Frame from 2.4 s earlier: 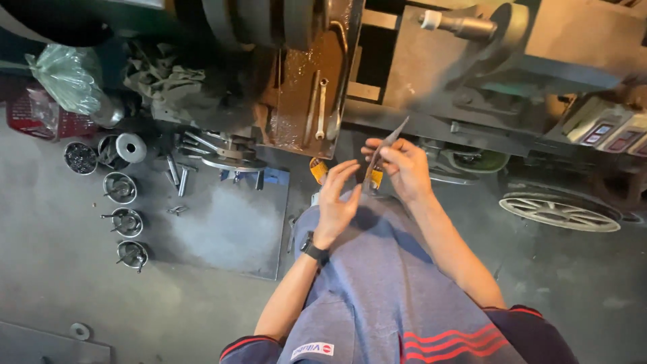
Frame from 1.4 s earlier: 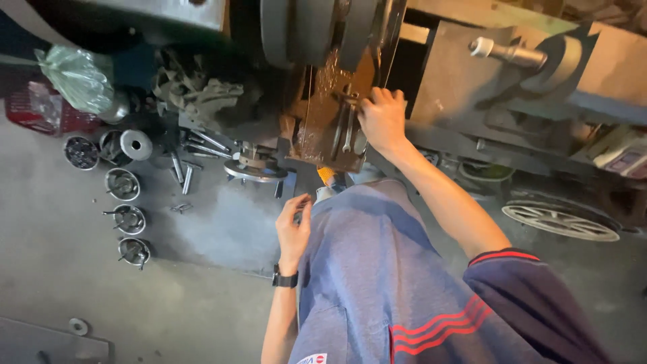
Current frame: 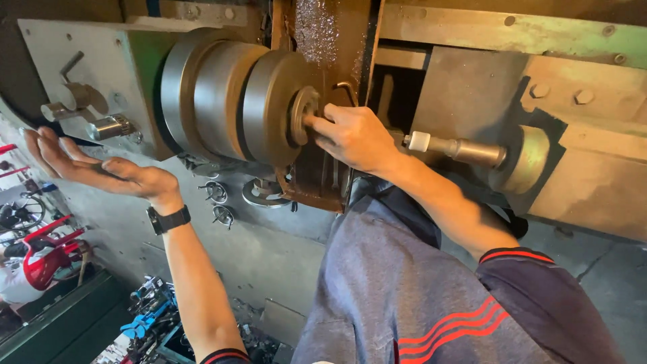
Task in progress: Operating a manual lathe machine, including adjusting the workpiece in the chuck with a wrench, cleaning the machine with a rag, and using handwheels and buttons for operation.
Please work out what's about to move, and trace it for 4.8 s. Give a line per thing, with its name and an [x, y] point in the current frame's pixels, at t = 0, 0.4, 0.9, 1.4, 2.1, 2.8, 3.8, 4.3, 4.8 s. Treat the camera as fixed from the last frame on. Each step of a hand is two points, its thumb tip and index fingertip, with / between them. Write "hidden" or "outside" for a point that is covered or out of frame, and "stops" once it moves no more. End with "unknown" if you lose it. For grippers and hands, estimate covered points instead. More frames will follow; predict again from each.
thin dark abrasive strip: hidden hidden [312, 132] [313, 145] [315, 143] [312, 147] [307, 141] [307, 136] [311, 135]
left hand: [109, 162]/[50, 142] [124, 154]/[53, 122] [129, 154]/[53, 121] [103, 157]/[26, 129] [120, 148]/[48, 130] [122, 148]/[53, 129] [117, 141]/[43, 115] [121, 137]/[48, 112] [126, 132]/[53, 112]
right hand: [319, 134]/[309, 119] [325, 142]/[307, 119] [324, 151]/[296, 139] [315, 160]/[294, 134] [322, 158]/[296, 132] [317, 161]/[296, 142] [316, 158]/[290, 128] [312, 154]/[287, 130] [319, 153]/[291, 124]

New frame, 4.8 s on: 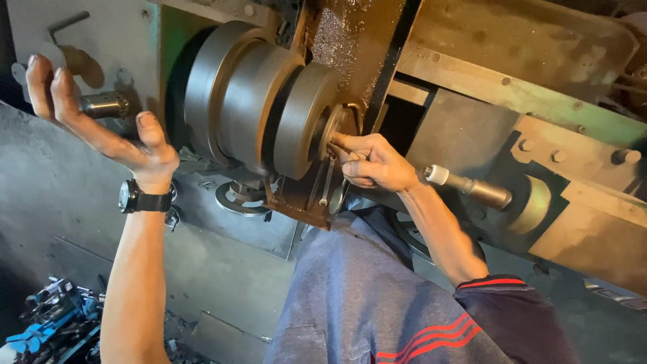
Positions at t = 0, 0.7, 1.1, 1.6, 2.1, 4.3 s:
left hand: [146, 117]/[66, 78] [151, 117]/[71, 73] [154, 120]/[73, 74] [153, 115]/[76, 72] [156, 119]/[80, 73] [145, 79]/[130, 97]
right hand: [343, 170]/[318, 137] [342, 170]/[318, 137] [342, 170]/[320, 148] [347, 170]/[322, 140] [349, 169]/[321, 140] [579, 295]/[576, 287]

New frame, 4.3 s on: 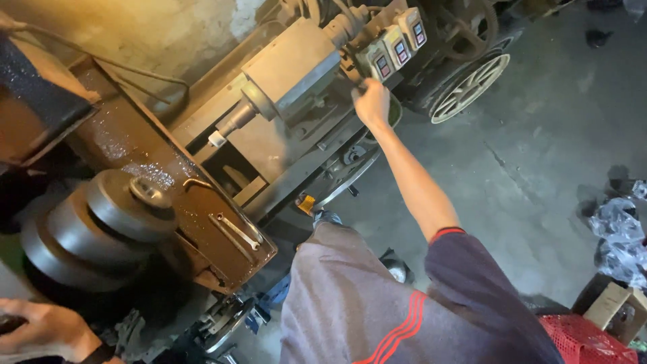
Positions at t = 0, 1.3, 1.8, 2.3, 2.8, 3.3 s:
small silver wrench: [239, 232] hidden [239, 258] [184, 201] [183, 205] [185, 193]
round steel lathe chuck: [99, 231] hidden [105, 235] [95, 239] [99, 228] [82, 237]
right hand: [371, 92]/[367, 93] [227, 230]/[221, 212] [230, 262]/[224, 260] [197, 218]/[181, 209] [189, 219]/[172, 206] [197, 210]/[177, 191]

